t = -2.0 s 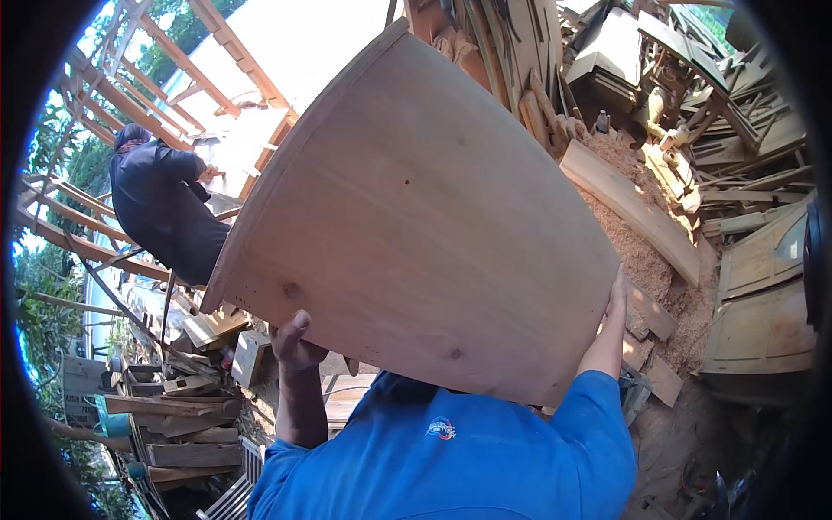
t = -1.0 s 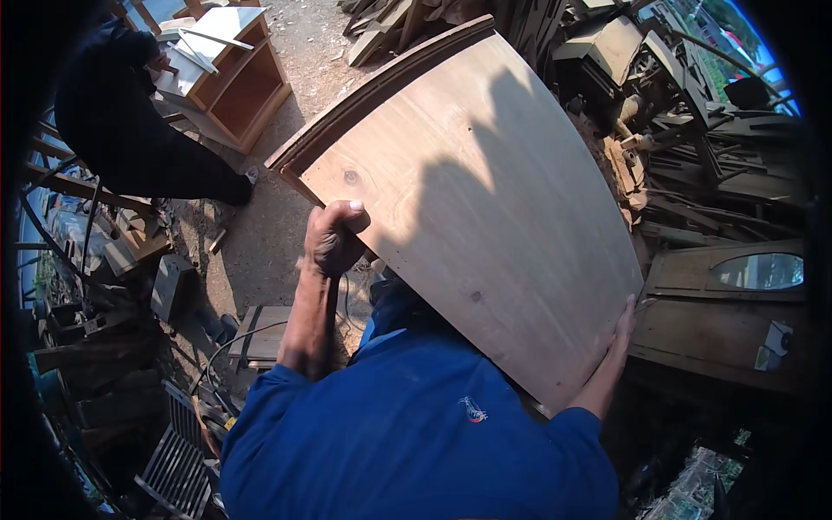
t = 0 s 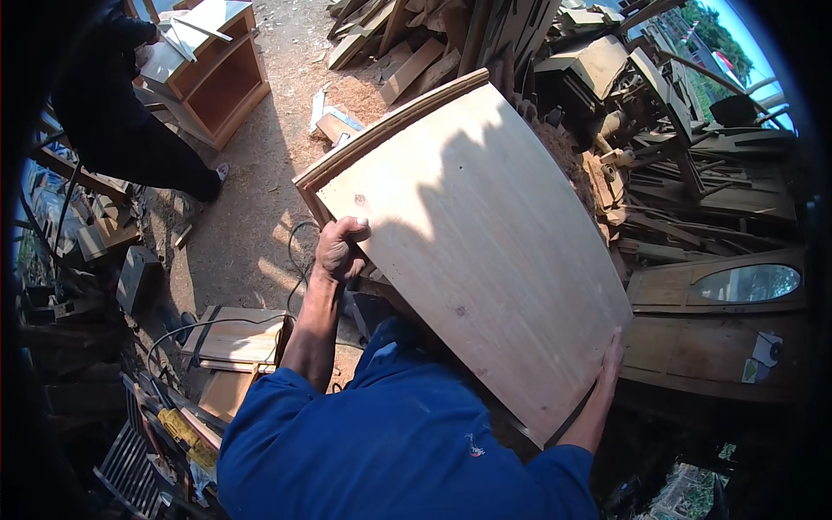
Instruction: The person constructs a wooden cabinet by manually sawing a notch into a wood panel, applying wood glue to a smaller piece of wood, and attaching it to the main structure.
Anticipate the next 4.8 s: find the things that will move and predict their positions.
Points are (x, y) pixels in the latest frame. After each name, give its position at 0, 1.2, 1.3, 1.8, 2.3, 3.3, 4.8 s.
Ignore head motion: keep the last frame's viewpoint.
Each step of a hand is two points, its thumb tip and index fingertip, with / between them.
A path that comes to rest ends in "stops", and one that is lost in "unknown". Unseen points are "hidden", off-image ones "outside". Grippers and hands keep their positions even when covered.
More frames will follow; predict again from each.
wooden cabinet: (468, 247) (477, 261) (479, 263) (485, 247) (509, 284) (529, 361) (529, 361)
short wooden trim board: hidden hidden hidden hidden hidden (303, 507) (367, 489)
left hand: (359, 219)/(353, 230) (368, 212)/(374, 206) (374, 210)/(379, 201) (318, 210)/(334, 193) (292, 177)/(303, 176) (506, 410)/(531, 418) (444, 516)/(436, 507)
right hand: (615, 329)/(606, 335) (616, 313)/(601, 315) (616, 314)/(602, 316) (602, 319)/(591, 326) (594, 344)/(584, 344) outside (208, 432)/(201, 454)

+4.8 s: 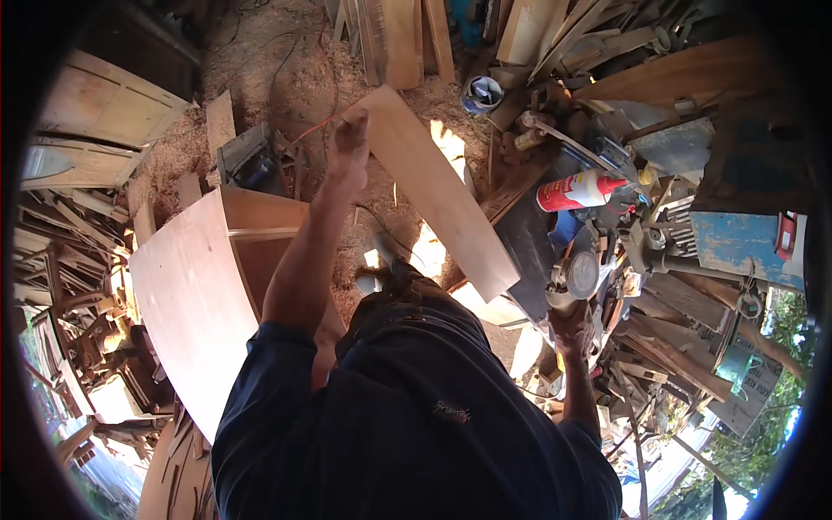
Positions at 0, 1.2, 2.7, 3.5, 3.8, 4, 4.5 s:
short wooden trim board: (435, 192) (165, 267) (172, 243) (173, 238) (181, 240) (182, 241) (188, 234)
left hand: (374, 108)/(380, 115) (194, 327)/(185, 337) (247, 234)/(245, 245) (254, 212)/(251, 230) (244, 220)/(250, 240) (242, 221)/(249, 239) (245, 213)/(251, 228)
right hand: (551, 313)/(578, 294) (524, 310)/(538, 298) (209, 255)/(177, 238) (214, 251)/(180, 231) (213, 240)/(180, 235) (178, 234)/(160, 236) (139, 274)/(130, 271)

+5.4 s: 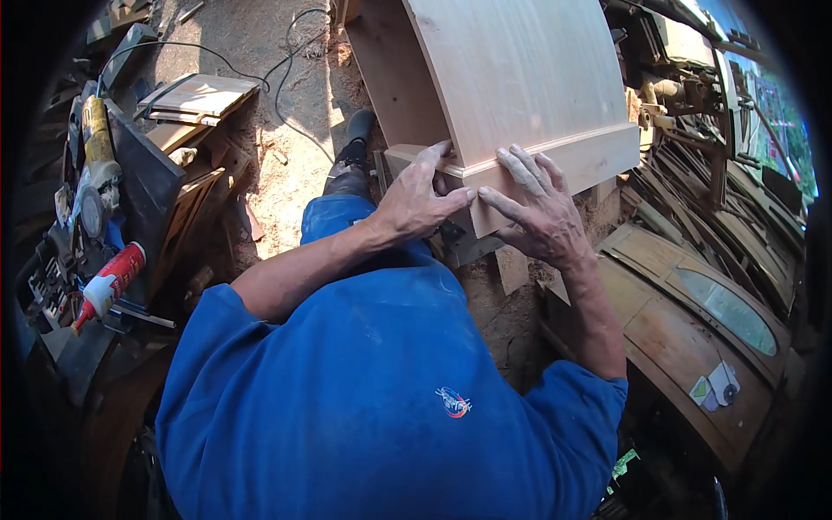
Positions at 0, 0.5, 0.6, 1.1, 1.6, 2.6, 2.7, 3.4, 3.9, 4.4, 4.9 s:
short wooden trim board: (553, 166) (557, 167) (557, 169) (564, 170) (561, 169) (557, 161) (555, 158) (542, 165) (546, 165) (524, 158) (529, 143)
left hand: (470, 193)/(449, 149) (480, 200)/(466, 154) (482, 203)/(467, 156) (460, 190)/(457, 166) (454, 186)/(447, 166) (609, 161)/(624, 132) (608, 159)/(621, 131) (618, 160)/(620, 145) (616, 160)/(619, 144) (618, 161)/(619, 145) (618, 152)/(625, 132)
right hand: (501, 235)/(480, 192) (503, 226)/(483, 191) (503, 226)/(484, 192) (489, 220)/(477, 187) (481, 220)/(471, 190) (460, 195)/(441, 185) (464, 200)/(450, 190) (471, 199)/(458, 193) (484, 207)/(467, 193) (443, 223)/(491, 202) (446, 211)/(497, 208)

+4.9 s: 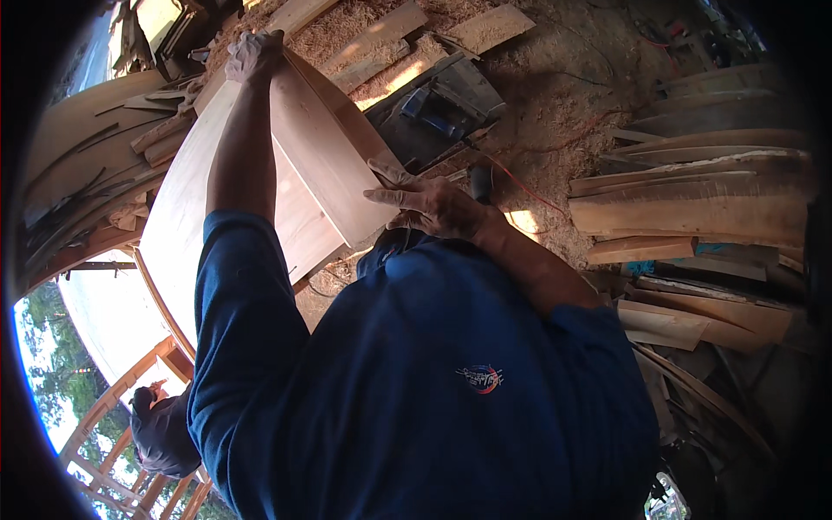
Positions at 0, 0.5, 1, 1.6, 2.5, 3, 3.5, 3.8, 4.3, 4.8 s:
short wooden trim board: (312, 149) (311, 149) (307, 157) (296, 159) (322, 152) (321, 157) (323, 150) (323, 150) (321, 149) (321, 135)
left hand: (278, 34)/(256, 37) (280, 35)/(249, 40) (276, 34)/(242, 40) (264, 36)/(237, 44) (279, 38)/(248, 48) (272, 39)/(242, 48) (275, 41)/(246, 49) (275, 40)/(246, 49) (265, 48)/(255, 44) (268, 38)/(262, 39)
right hand: (391, 230)/(366, 194) (390, 227)/(364, 196) (388, 231)/(372, 178) (380, 218)/(374, 169) (394, 234)/(377, 210) (396, 229)/(387, 206) (400, 232)/(391, 209) (402, 228)/(395, 209) (621, 51)/outside unknown

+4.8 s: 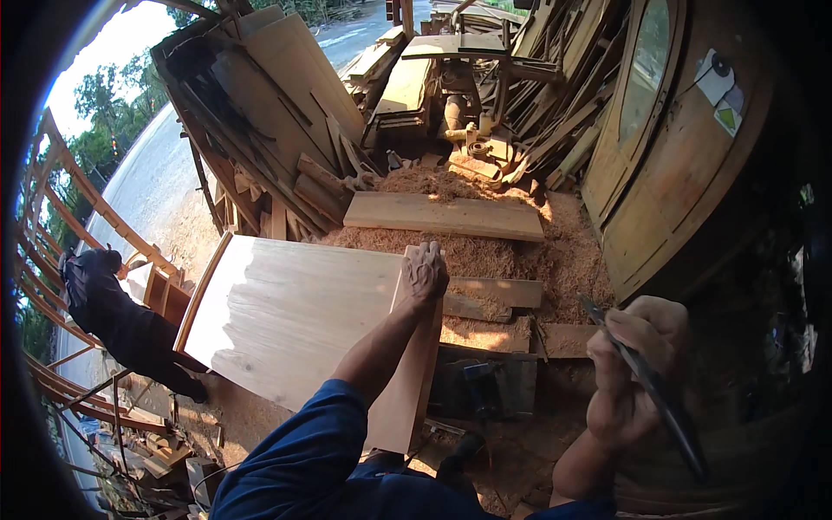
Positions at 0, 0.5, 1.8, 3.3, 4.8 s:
black pen: (646, 380) (489, 300) hidden (552, 404) hidden
left hand: (440, 256)/(436, 250) (437, 261)/(435, 258) (438, 266)/(437, 255) (445, 318)/(418, 298) outside
right hand: (584, 357)/(598, 329) (488, 278)/(482, 275) (437, 254)/(419, 257) (545, 388)/(537, 372) unknown

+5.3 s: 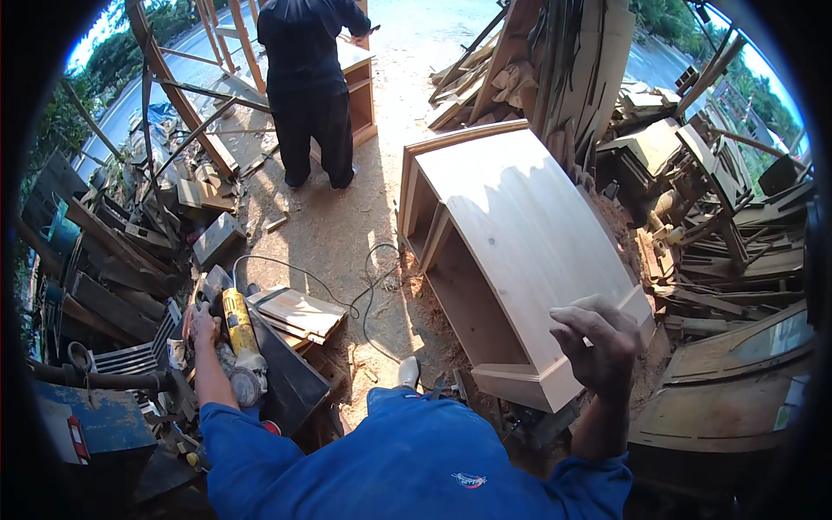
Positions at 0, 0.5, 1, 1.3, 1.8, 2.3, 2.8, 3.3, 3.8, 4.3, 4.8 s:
short wooden trim board: (605, 344) (605, 344) (605, 344) (605, 344) (581, 344) (601, 310) (594, 321) (583, 312) (591, 316) stops
handsaw: (195, 302) (211, 256) (538, 347) (646, 389) (590, 481) (606, 460) (613, 446) (624, 398) (620, 391) stops
left hand: (217, 321)/(207, 306) (206, 273)/(191, 253) (519, 359)/(550, 351) (623, 413)/(653, 397) (597, 348)/(612, 311) (608, 306)/(614, 302) (619, 319)/(625, 315) (615, 350)/(617, 346) (619, 354)/(620, 351) (620, 357)/(618, 351) (624, 358)/(618, 352)
right hand: (551, 325)/(560, 313) (550, 338)/(553, 330) (536, 399)/(586, 346) (613, 437)/(629, 426) (572, 496)/(574, 492) (585, 483)/(580, 483) (583, 466)/(597, 465) (598, 418)/(611, 420) (597, 413)/(610, 413) stops

